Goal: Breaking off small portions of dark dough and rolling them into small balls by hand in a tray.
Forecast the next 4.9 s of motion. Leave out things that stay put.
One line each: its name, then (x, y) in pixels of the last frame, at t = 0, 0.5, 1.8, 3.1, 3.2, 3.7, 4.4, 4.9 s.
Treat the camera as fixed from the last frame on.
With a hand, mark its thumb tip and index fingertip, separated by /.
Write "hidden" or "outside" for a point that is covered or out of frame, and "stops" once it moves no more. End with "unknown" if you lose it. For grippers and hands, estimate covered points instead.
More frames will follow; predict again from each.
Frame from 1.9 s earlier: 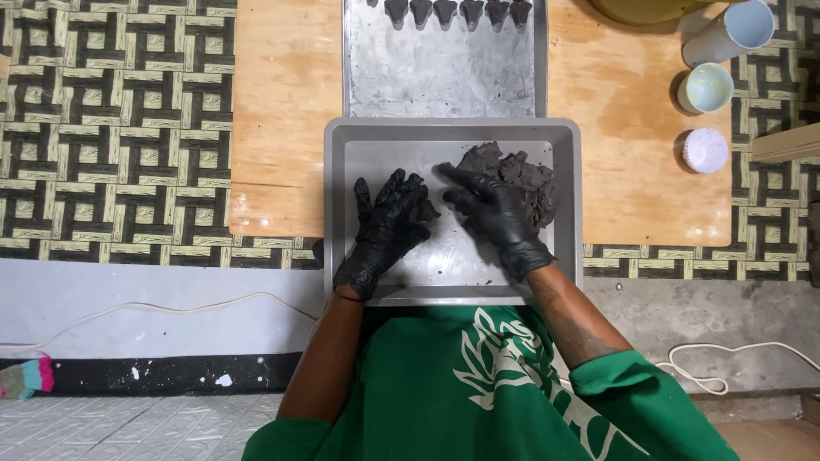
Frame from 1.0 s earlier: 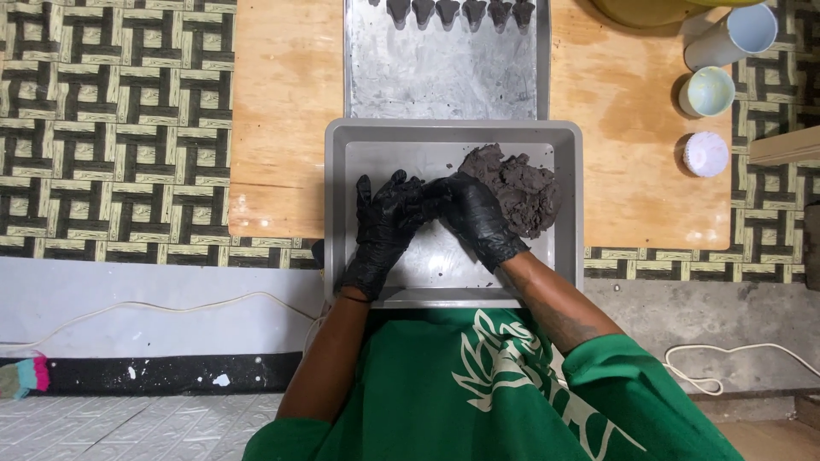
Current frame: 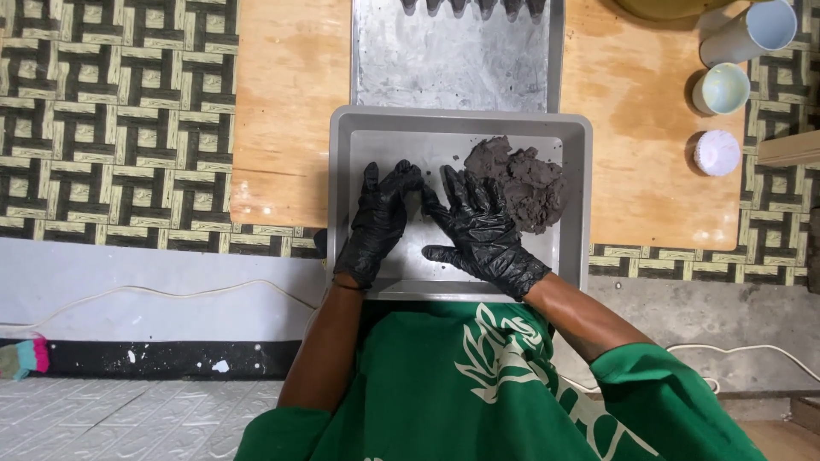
small triangular metal cutter: (427, 201) (425, 201) (426, 203) (437, 207) (439, 207) (438, 202) (436, 203) (442, 182)
small piece of dark dough: (427, 201) (425, 201) (426, 203) (437, 207) (439, 207) (438, 202) (436, 203) (444, 182)
left hand: (408, 200)/(415, 171) (385, 195)/(406, 173) (402, 196)/(397, 168) (440, 211)/(446, 180) (442, 213)/(444, 182) (445, 214)/(442, 165) (428, 196)/(424, 156) (450, 189)/(444, 171)
right hand: (415, 255)/(414, 198) (418, 239)/(416, 183) (420, 250)/(420, 184) (462, 233)/(464, 187) (469, 234)/(467, 188) (431, 236)/(442, 182) (439, 240)/(448, 196) (443, 235)/(444, 204)

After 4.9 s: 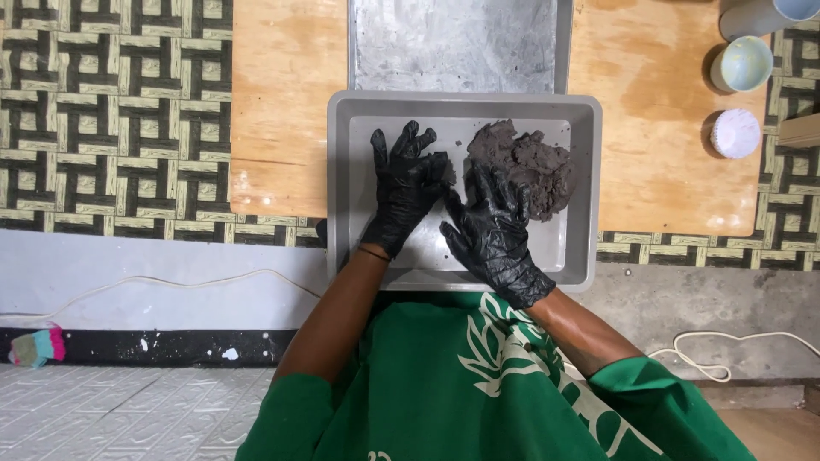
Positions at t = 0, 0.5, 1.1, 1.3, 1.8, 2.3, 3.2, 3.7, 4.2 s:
left hand: (451, 177)/(444, 159) (460, 274)/(470, 201) (434, 220)/(433, 151) (434, 212)/(435, 136) (446, 198)/(448, 148) (441, 193)/(409, 157) (429, 213)/(412, 171) stops
right hand: (443, 225)/(444, 193) (479, 182)/(493, 156) (479, 172)/(488, 145) (472, 182)/(475, 153) (473, 193)/(480, 160) (432, 212)/(433, 149) (420, 224)/(418, 160) (424, 230)/(422, 162) (423, 220)/(420, 150)

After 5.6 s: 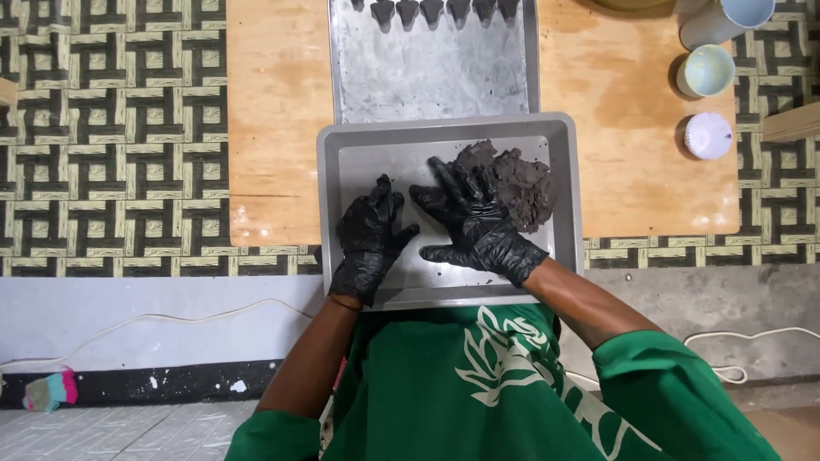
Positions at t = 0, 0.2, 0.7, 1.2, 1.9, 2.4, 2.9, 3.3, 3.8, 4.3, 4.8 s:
small triangular metal cutter: hidden hidden hidden hidden (425, 201) (429, 196) (414, 176) (417, 174) (425, 174) (419, 182) (417, 197)
small piece of dark dough: hidden hidden hidden hidden (425, 201) (429, 196) (414, 174) (417, 173) (426, 172) (419, 182) (417, 197)
left hand: (413, 234)/(399, 201) (413, 233)/(399, 200) (414, 233)/(397, 202) (412, 231)/(395, 201) (413, 199)/(415, 176) (405, 208)/(409, 176) (391, 207)/(400, 174) (386, 200)/(380, 173) (431, 194)/(415, 156) (422, 187)/(419, 163) (423, 203)/(415, 184)
right hand: (421, 254)/(411, 192) (423, 251)/(411, 181) (417, 236)/(406, 176) (415, 245)/(405, 188) (417, 204)/(424, 175) (409, 184)/(425, 181) (398, 218)/(393, 178) (402, 241)/(403, 185) (458, 217)/(455, 193) (443, 236)/(431, 198) (431, 222)/(415, 190)

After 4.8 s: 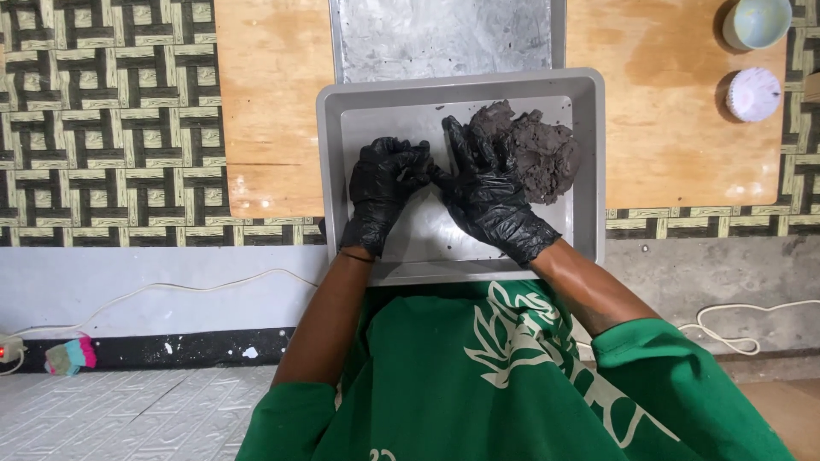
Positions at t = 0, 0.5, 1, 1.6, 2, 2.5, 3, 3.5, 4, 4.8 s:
small triangular metal cutter: (424, 168) (419, 170) (416, 170) (413, 171) (411, 171) (417, 170) (420, 170) (421, 165) (423, 159) (469, 169)
small piece of dark dough: (424, 168) (419, 170) (416, 170) (413, 170) (411, 170) (417, 168) (421, 169) (421, 164) (423, 158) (470, 166)
left hand: (430, 174)/(422, 154) (433, 176)/(409, 143) (420, 188)/(390, 138) (405, 178)/(381, 140) (419, 192)/(390, 146) (415, 177)/(403, 135) (407, 164)/(409, 147) (411, 163)/(402, 149) (415, 155)/(412, 148) (470, 176)/(425, 124)
right hand: (439, 195)/(422, 160) (451, 185)/(462, 130) (396, 202)/(400, 145) (395, 203)/(382, 149) (403, 205)/(403, 134) (455, 167)/(467, 168) (417, 201)/(430, 183) (424, 180)/(433, 169) (417, 172)/(432, 164) (485, 172)/(470, 163)

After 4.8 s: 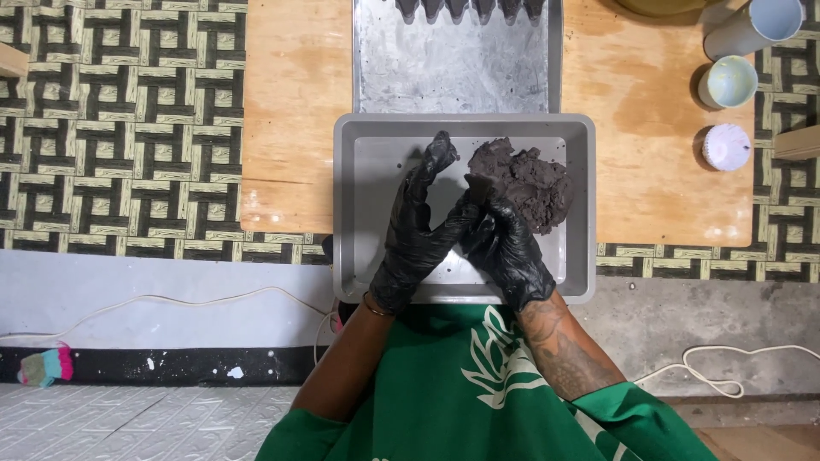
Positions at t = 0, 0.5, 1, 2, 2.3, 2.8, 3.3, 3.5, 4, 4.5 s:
small triangular metal cutter: (477, 192) (483, 194) (478, 203) (485, 201) (486, 200) (478, 205) stops
small piece of dark dough: (478, 190) (485, 192) (478, 202) (487, 199) (488, 199) (479, 203) stops
left hand: (481, 195)/(443, 147) (480, 210)/(468, 164) (477, 204)/(475, 159) (497, 218)/(463, 151) (503, 222)/(467, 174) (489, 203)/(472, 174) (492, 219)/(483, 181) (495, 218)/(485, 183) (499, 222)/(478, 177) (498, 223)/(481, 177)
right hand: (491, 196)/(477, 187) (470, 205)/(488, 195) (478, 214)/(489, 202) (489, 192)/(493, 172) (483, 191)/(489, 175) (497, 210)/(495, 189) (485, 192)/(488, 183) stops

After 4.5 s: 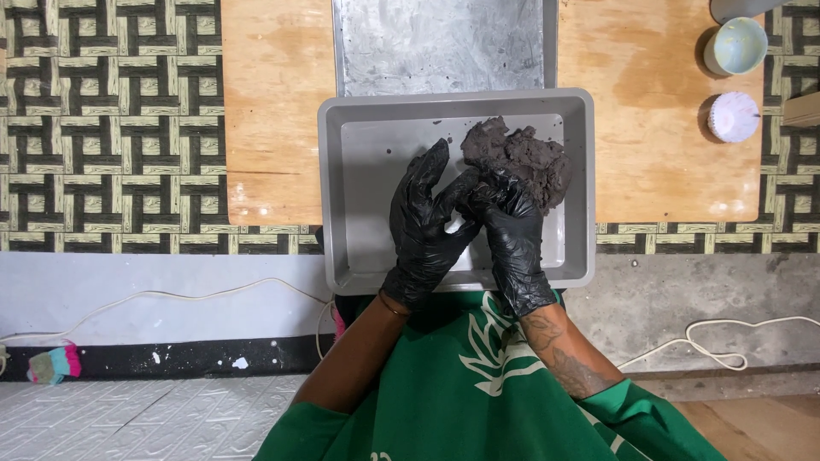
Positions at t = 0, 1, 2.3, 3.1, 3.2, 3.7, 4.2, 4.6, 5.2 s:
small triangular metal cutter: (470, 199) (470, 198) (468, 199) (468, 199) (468, 199) (463, 201) (468, 202) (466, 205) (425, 178)
left hand: (490, 212)/(470, 165) (497, 215)/(462, 159) (490, 203)/(465, 166) (487, 208)/(472, 167) (483, 206)/(475, 170) (476, 195)/(472, 164) (492, 205)/(451, 150) (488, 205)/(477, 171) (439, 186)/(418, 152)
right hand: (477, 182)/(481, 172) (477, 180)/(483, 170) (477, 181)/(485, 173) (477, 181)/(486, 172) (468, 179)/(481, 169) (473, 176)/(481, 166) (476, 192)/(482, 177) (478, 200)/(488, 179) (512, 190)/(496, 178)

